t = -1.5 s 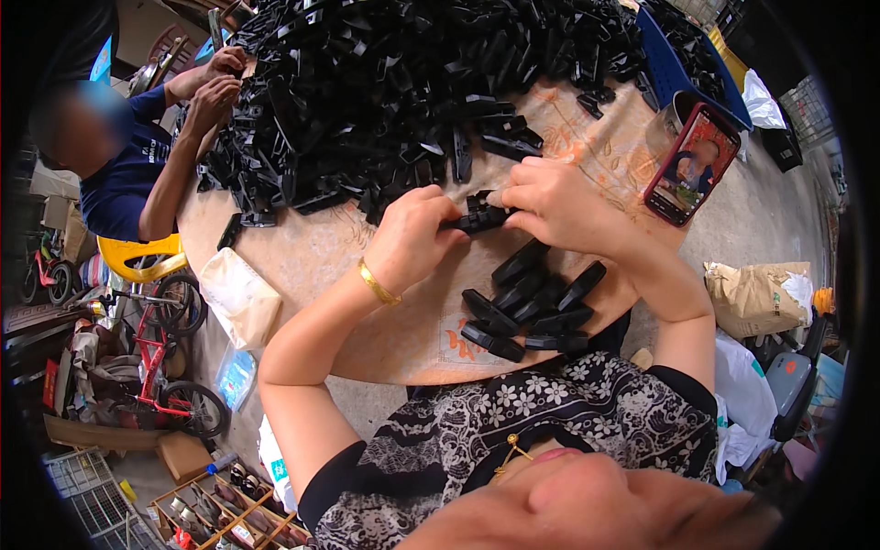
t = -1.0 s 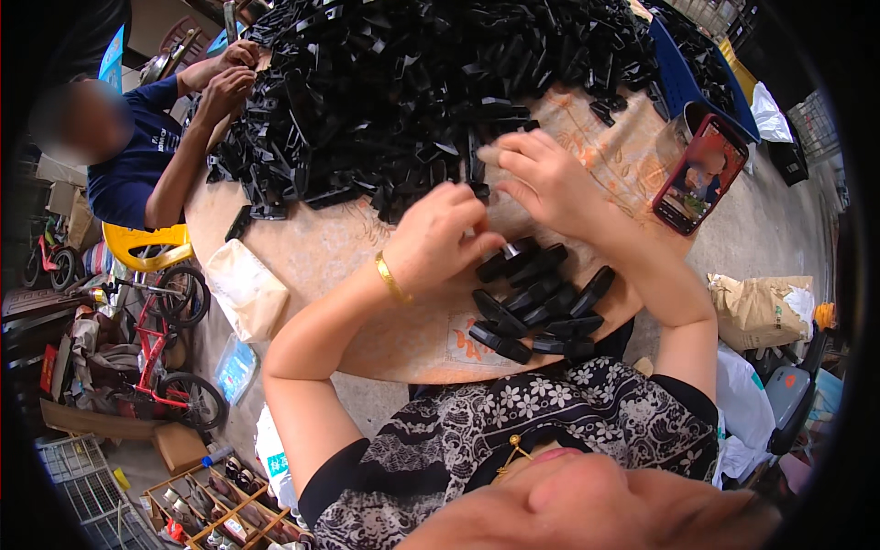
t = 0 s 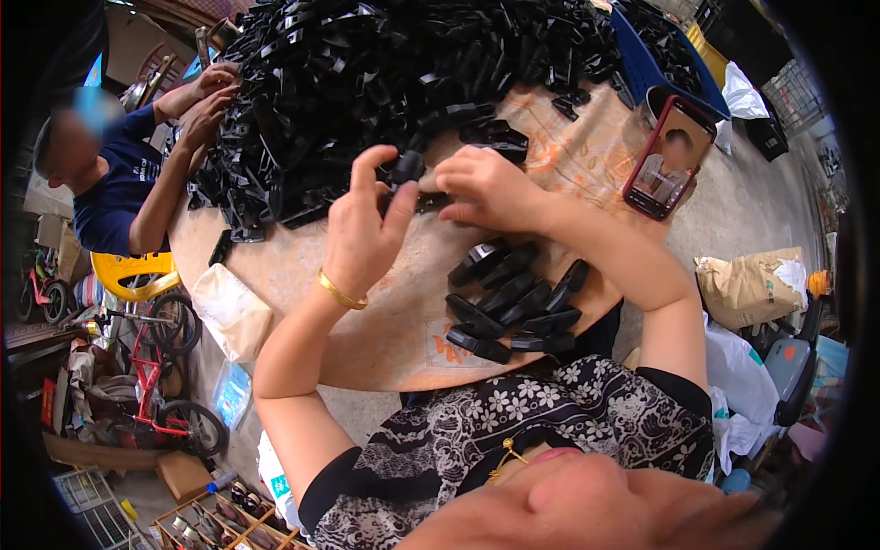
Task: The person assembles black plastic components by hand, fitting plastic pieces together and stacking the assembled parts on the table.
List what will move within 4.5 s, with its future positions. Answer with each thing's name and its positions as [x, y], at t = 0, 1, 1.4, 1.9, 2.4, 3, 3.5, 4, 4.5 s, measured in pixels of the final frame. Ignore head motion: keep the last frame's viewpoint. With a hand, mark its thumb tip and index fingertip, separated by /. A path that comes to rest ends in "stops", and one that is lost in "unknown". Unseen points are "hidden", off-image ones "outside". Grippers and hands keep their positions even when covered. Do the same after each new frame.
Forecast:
black plastic shell: [407, 165] [461, 222] [455, 222] [456, 227] [465, 238] [468, 274] stops
black plastic shell: hidden hidden hidden hidden [448, 212] [471, 228] [445, 216] [458, 205] [459, 215]
small black plastic clip: hidden hidden hidden hidden hidden [511, 160] [505, 180] [478, 196] [483, 204]
left hand: [411, 191]/[386, 151] [450, 239]/[441, 219] [441, 241]/[430, 225] [446, 239]/[440, 228] [453, 216]/[442, 199] [464, 249]/[471, 218] [468, 248]/[460, 213] [451, 222]/[455, 201] [449, 230]/[438, 215]
right hand: [445, 204]/[435, 180] [481, 194]/[477, 179] [487, 216]/[484, 200] [473, 233]/[467, 216] [481, 208]/[478, 195] [504, 167]/[496, 141] [506, 192]/[504, 169] [491, 204]/[489, 186] [502, 208]/[499, 195]

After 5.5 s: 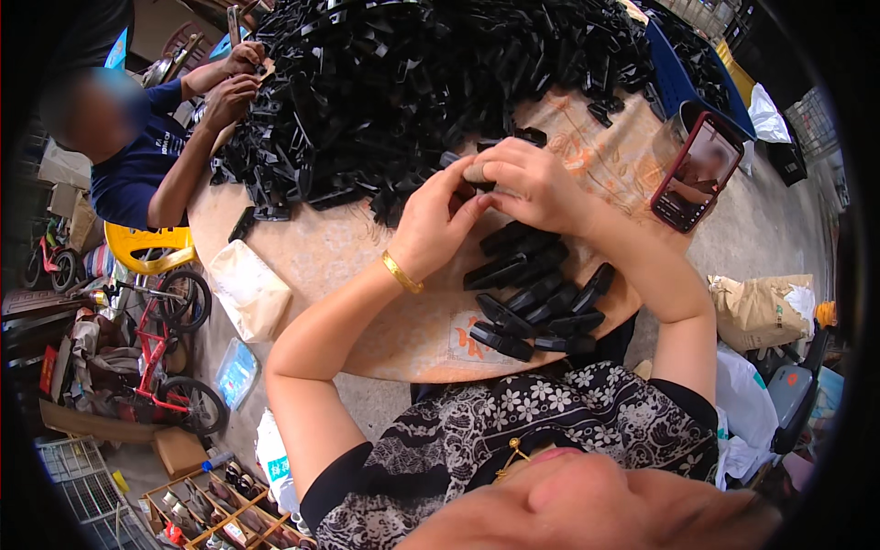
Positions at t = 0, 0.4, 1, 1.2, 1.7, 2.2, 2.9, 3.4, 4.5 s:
black plastic shell: [474, 179] [485, 185] [496, 201] [497, 205] [498, 205] [497, 211] [496, 241] hidden hidden
black plastic shell: hidden [495, 168] [495, 168] [495, 168] [495, 168] [495, 168] [481, 185] [502, 216] [497, 215]
small black plastic clip: hidden hidden hidden hidden hidden hidden hidden [503, 182] [508, 212]
left hand: [488, 200]/[476, 159] [474, 205]/[470, 191] [478, 216]/[479, 200] [476, 217]/[474, 203] [478, 218]/[474, 203] [484, 222]/[478, 207] [493, 216]/[489, 200] [485, 223]/[488, 198] [487, 225]/[482, 216]
right hand: [486, 196]/[474, 175] [531, 143]/[529, 119] [526, 187]/[515, 174] [525, 210]/[509, 196] [534, 203]/[525, 183] [518, 208]/[518, 193] [579, 108]/[580, 91] [510, 191]/[497, 163] [522, 219]/[524, 203]

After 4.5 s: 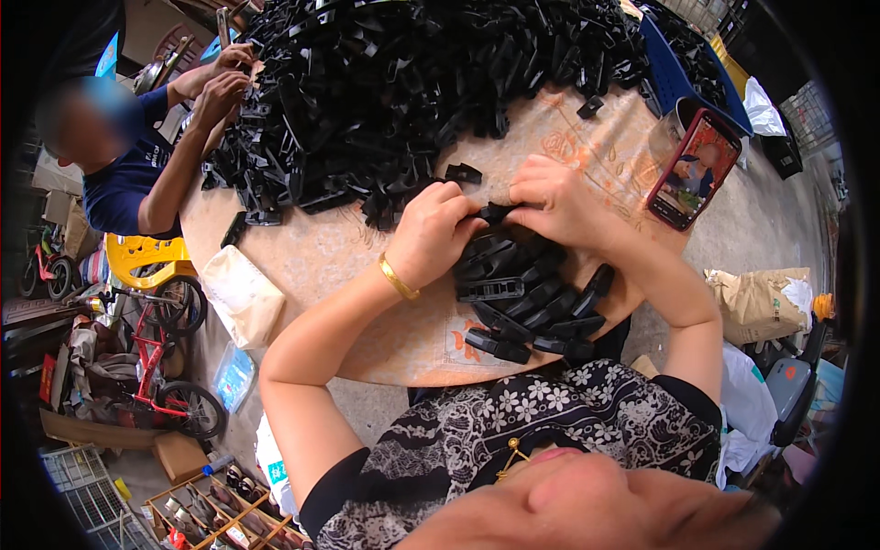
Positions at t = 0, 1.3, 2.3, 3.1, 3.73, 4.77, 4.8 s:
black plastic shell: [488, 214] [484, 245] stops
black plastic shell: hidden hidden [461, 212] [469, 201] [488, 205] [495, 234] [495, 234]
left hand: [478, 225]/[473, 215] [448, 140]/[454, 118] [458, 199]/[461, 189] [452, 202]/[467, 184] [474, 216]/[471, 200] [413, 210]/[403, 192] [384, 195]/[375, 174]
right hand: [513, 218]/[515, 201] [528, 155]/[524, 138] [512, 204]/[504, 181] [505, 188]/[484, 173] [514, 204]/[516, 184] [510, 194]/[500, 173] [507, 180]/[496, 156]

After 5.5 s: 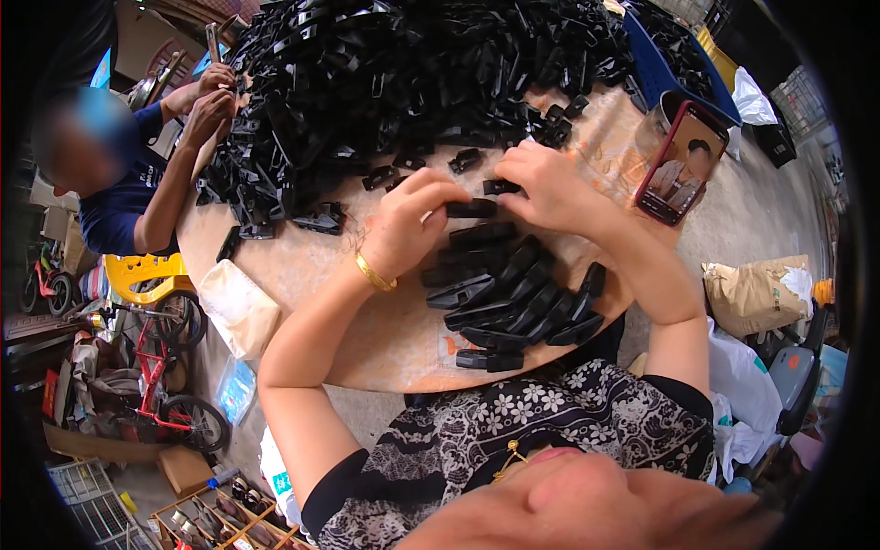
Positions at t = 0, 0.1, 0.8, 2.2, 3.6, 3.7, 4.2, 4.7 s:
black plastic shell: [470, 209] [472, 211] [471, 220] [476, 239] stops
black plastic shell: hidden hidden hidden [419, 220] [458, 212] [451, 211] [453, 217] [476, 225]
small black plastic clip: [499, 187] [506, 184] [491, 214] hidden hidden hidden hidden hidden
small black plastic clip: hidden hidden hidden [493, 188] [481, 195] [484, 198] [473, 210] hidden
left hand: [440, 206]/[461, 194] [436, 211]/[458, 201] [458, 228]/[454, 217] [417, 239]/[422, 217] [447, 227]/[453, 216] [449, 218]/[452, 200] [456, 223]/[450, 209] [346, 173]/[354, 153]
right hand: [504, 197]/[499, 178] [509, 195]/[506, 175] [502, 223]/[501, 206] [500, 198]/[498, 178] [489, 207]/[491, 188] [493, 209]/[497, 191] [485, 217]/[486, 202] [489, 183]/[478, 164]

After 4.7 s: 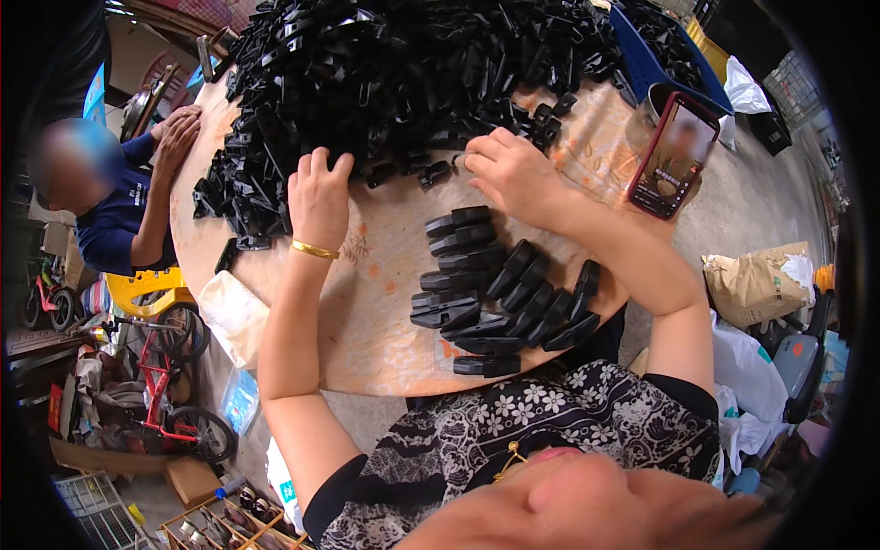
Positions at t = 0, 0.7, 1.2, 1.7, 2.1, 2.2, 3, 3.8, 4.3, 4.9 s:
black plastic shell: hidden [429, 195] [437, 204] [461, 209] [487, 228] [484, 237] [484, 237] [484, 237] [484, 237] hidden
black plastic shell: hidden hidden hidden hidden [450, 147] [463, 143] [463, 203] [454, 207] [453, 209] [488, 219]
small black plastic clip: hidden [499, 179] [466, 193] hidden hidden hidden hidden hidden hidden hidden
left hand: [336, 179]/[343, 159] [428, 203]/[424, 184] [439, 212]/[430, 198] [456, 217]/[449, 204] [465, 235]/[472, 221] [463, 228]/[467, 199] [453, 221]/[450, 205] [442, 222]/[436, 205] [451, 221]/[439, 210] [471, 223]/[469, 213]
right hand: [477, 182]/[465, 164] [501, 189]/[501, 170] [484, 200]/[477, 186] [480, 154]/[470, 130] [480, 160]/[473, 146] [481, 158]/[475, 140] [480, 184]/[457, 181] [474, 209]/[465, 189] [481, 207]/[481, 191] [502, 124]/[513, 122]

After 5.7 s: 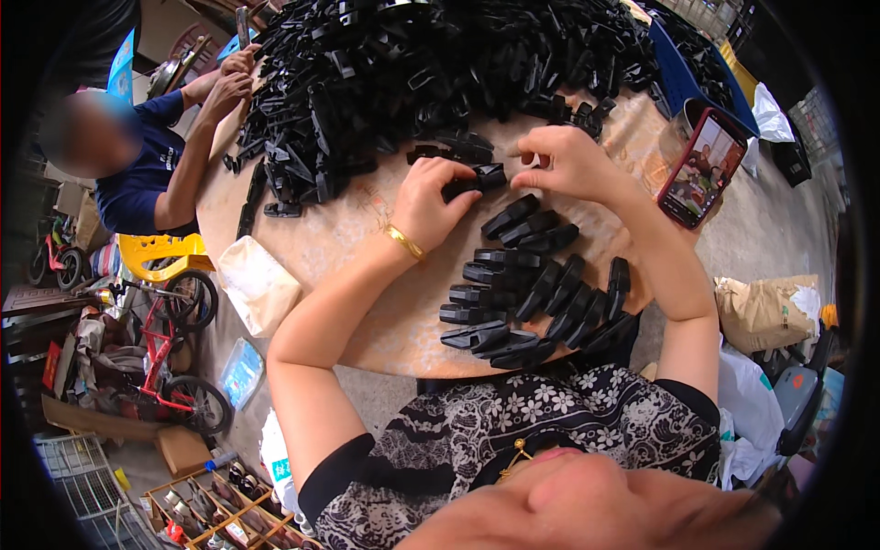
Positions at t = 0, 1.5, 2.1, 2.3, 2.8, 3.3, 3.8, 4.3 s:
black plastic shell: [474, 181] [479, 217] [499, 219] stops
black plastic shell: hidden hidden [459, 154] [468, 160] [452, 167] [459, 216] [474, 206] [481, 206]
small black plastic clip: hidden [490, 177] [501, 170] [505, 174] [507, 175] [506, 192] stops
left hand: [471, 194]/[466, 173] [479, 223]/[471, 207] [446, 168]/[451, 137] [453, 173]/[467, 150] [436, 166]/[459, 143] [449, 222]/[464, 191] [471, 216]/[467, 199] [478, 218]/[472, 203]
right hand: [518, 184]/[517, 152] [508, 217]/[505, 206] [508, 175]/[502, 162] [514, 167]/[506, 157] [510, 188]/[504, 167] [510, 211]/[505, 188] [520, 205]/[518, 188] [520, 204]/[520, 188]

